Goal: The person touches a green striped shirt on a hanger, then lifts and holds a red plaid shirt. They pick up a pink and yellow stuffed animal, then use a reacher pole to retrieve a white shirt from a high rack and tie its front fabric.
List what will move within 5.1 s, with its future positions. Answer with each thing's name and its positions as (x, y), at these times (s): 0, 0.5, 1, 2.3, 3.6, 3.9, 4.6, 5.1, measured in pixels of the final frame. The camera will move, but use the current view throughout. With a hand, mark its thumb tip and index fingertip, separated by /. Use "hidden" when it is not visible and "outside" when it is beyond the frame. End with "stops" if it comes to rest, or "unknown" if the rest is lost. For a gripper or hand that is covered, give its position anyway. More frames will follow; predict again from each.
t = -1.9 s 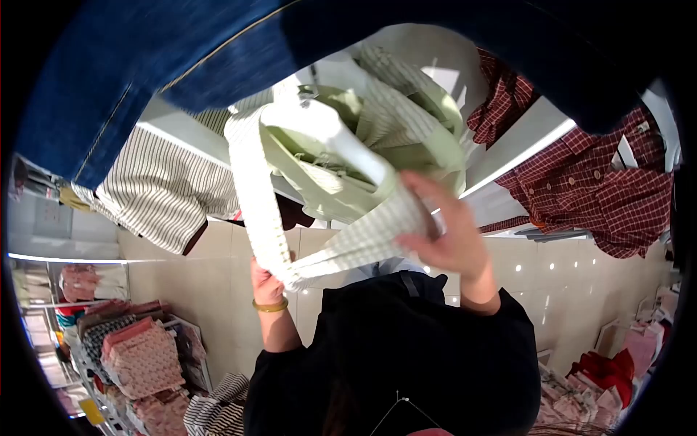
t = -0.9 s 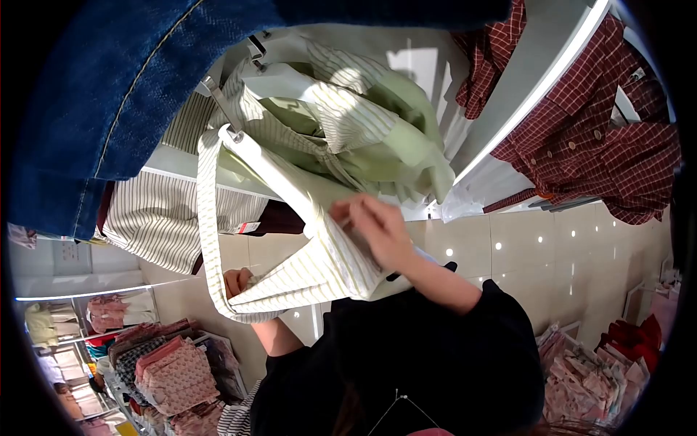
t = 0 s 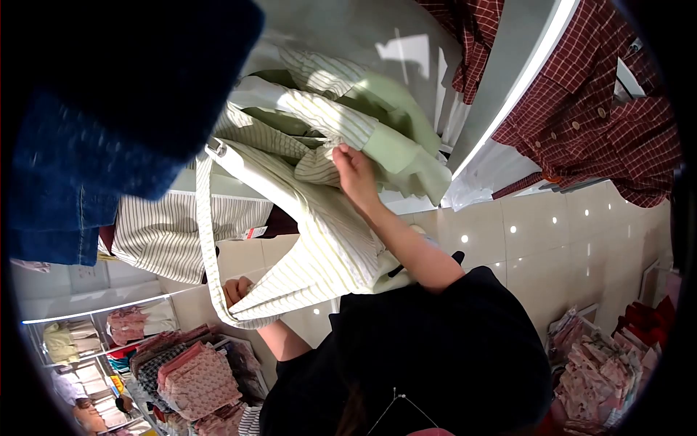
green shirt with striped collar: (321, 234) (334, 230) (332, 227) (339, 227) (339, 227) (339, 227) (338, 221) (327, 188)
green shirt with striped collar: (338, 131) (326, 119) (330, 113) (321, 125) (315, 127) (315, 127) (321, 124) (308, 129)
left hand: (221, 293)/(232, 306) (225, 292)/(237, 305) (226, 291)/(236, 304) (225, 289)/(236, 300) (227, 285)/(239, 299) (228, 286)/(240, 299) (241, 292)/(247, 281) (320, 245)/(320, 236)
right hand: (329, 157)/(329, 154) (349, 126)/(336, 124) (322, 130)/(314, 109) (355, 106)/(346, 104) (348, 109)/(341, 105) (348, 115)/(343, 106) (351, 147)/(338, 126) (429, 218)/(430, 212)

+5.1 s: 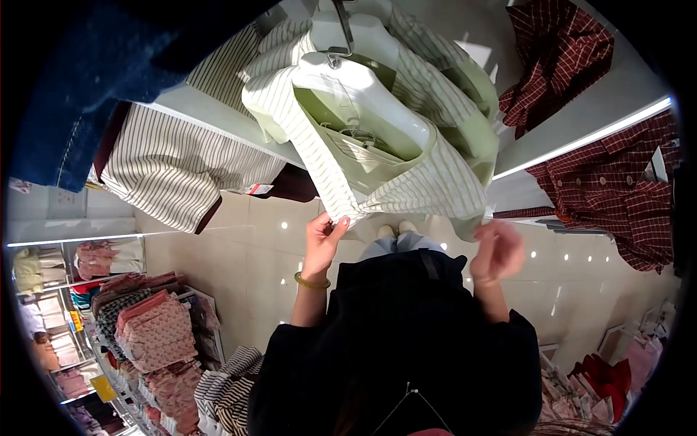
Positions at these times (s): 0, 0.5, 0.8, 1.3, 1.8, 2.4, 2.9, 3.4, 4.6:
green shirt with striped collar: (370, 163) (368, 161) (367, 166) (370, 180) (374, 182) (368, 168) (366, 163) (357, 159) (374, 164)
right hand: (480, 222)/(484, 218) (369, 217)/(362, 196) (369, 199)/(362, 188) (377, 260)/(353, 247) (383, 245)/(372, 205) (382, 191)/(394, 188) (390, 226)/(390, 233) (386, 169)/(366, 160) (380, 254)/(376, 249)

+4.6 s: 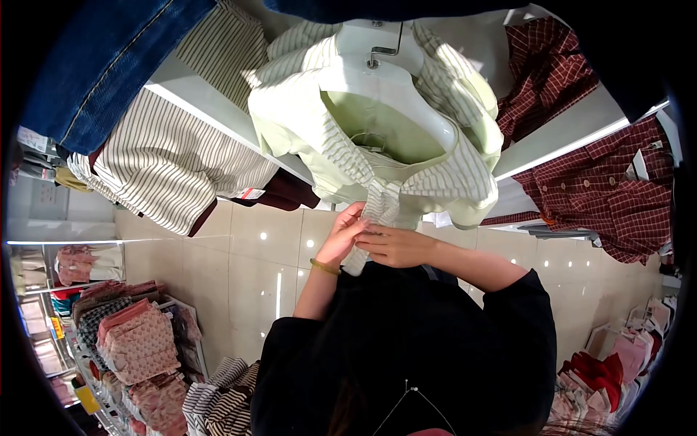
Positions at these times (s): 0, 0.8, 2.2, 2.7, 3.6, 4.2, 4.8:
green shirt with striped collar: (376, 169) (384, 184) (386, 160) (378, 164) (384, 165) (365, 162) (381, 163)
left hand: (361, 217)/(369, 206) (297, 221)/(305, 202) (402, 180)/(396, 173) (346, 178)/(344, 180) (319, 157)/(319, 155) (367, 208)/(367, 207) (364, 223)/(365, 218)
right hand: (381, 257)/(376, 252) (395, 245)/(424, 186) (419, 181)/(424, 176) (449, 164)/(455, 156) (443, 171)/(442, 155) (384, 215)/(383, 207) (402, 239)/(400, 234)

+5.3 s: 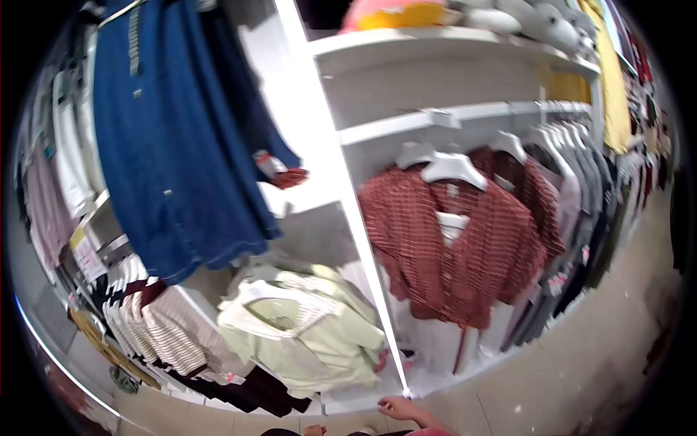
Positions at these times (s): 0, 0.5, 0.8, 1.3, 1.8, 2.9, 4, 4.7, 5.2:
red plaid shirt with white skirt: (452, 245) (452, 245) (452, 245) (452, 245) (456, 258) (452, 265) (439, 256) (416, 263) (421, 263)
red plaid shirt with white skirt: (528, 196) (528, 196) (528, 196) (528, 196) (528, 196) (528, 196) (528, 196) (539, 202) (568, 204)
left hand: (331, 429)/(330, 426) (442, 382)/(439, 375) (450, 382)/(448, 377) (421, 398)/(419, 396) (420, 360)/(418, 353) (424, 330)/(421, 328) (408, 335)/(399, 332) (395, 332)/(382, 329) (408, 335)/(396, 337)
right hand: (379, 411)/(379, 403) (495, 402)/(494, 400) (492, 403)/(491, 401) (497, 331)/(504, 316) (477, 311)/(483, 305) (488, 318)/(493, 310) (466, 191)/(469, 177) (552, 161)/(558, 152) (602, 150)/(605, 140)

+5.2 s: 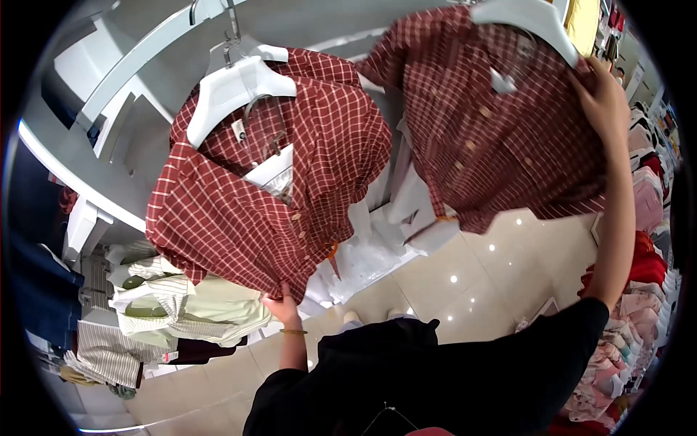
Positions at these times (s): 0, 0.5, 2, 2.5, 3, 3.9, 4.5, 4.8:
red plaid shirt with white skirt: (278, 191) (278, 195) (293, 188) (285, 185) (283, 185) (292, 192) (301, 211) (290, 196)
red plaid shirt with white skirt: (495, 125) (532, 211) (353, 106) (288, 66) (300, 66) hidden hidden hidden
left hand: (283, 283)/(272, 284) (231, 176)/(175, 157) (199, 143)/(213, 132) (194, 147)/(217, 132) (199, 137)/(208, 127) (219, 139)/(204, 121) (213, 188)/(178, 172) (338, 262)/(343, 240)
right hand: (576, 72)/(582, 60) (637, 180)/(644, 167) (343, 84)/(350, 72) (289, 49)/(304, 34) (283, 76)/(287, 58) (299, 95)/(317, 71) (327, 98)/(321, 76) (366, 130)/(364, 101)

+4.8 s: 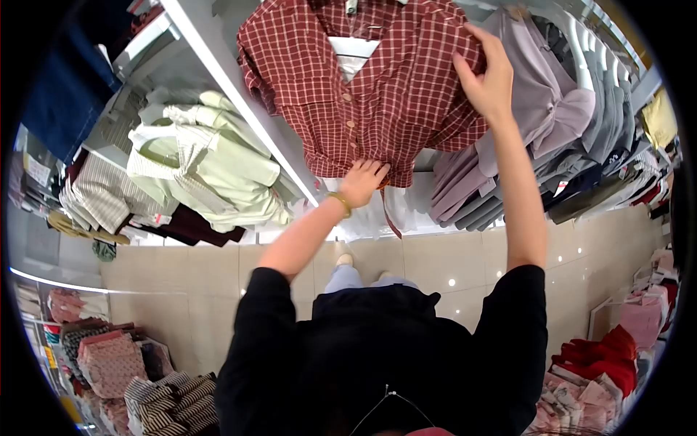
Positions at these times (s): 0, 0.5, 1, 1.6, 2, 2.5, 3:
red plaid shirt with white skirt: (359, 93) (367, 93) (371, 98) (401, 126) (412, 127) (399, 126) (359, 155)
left hand: (372, 184)/(386, 165) (366, 179)/(370, 177) (374, 188)/(379, 174) (363, 240)/(348, 223) (388, 218)/(385, 201) (382, 272)/(381, 259) (311, 322)/(307, 321)
right hand: (461, 55)/(470, 30) (466, 213)/(466, 205) (374, 202)/(381, 183) (436, 242)/(432, 242) (450, 282)/(445, 258) (438, 261)/(438, 250) (436, 270)/(442, 263)

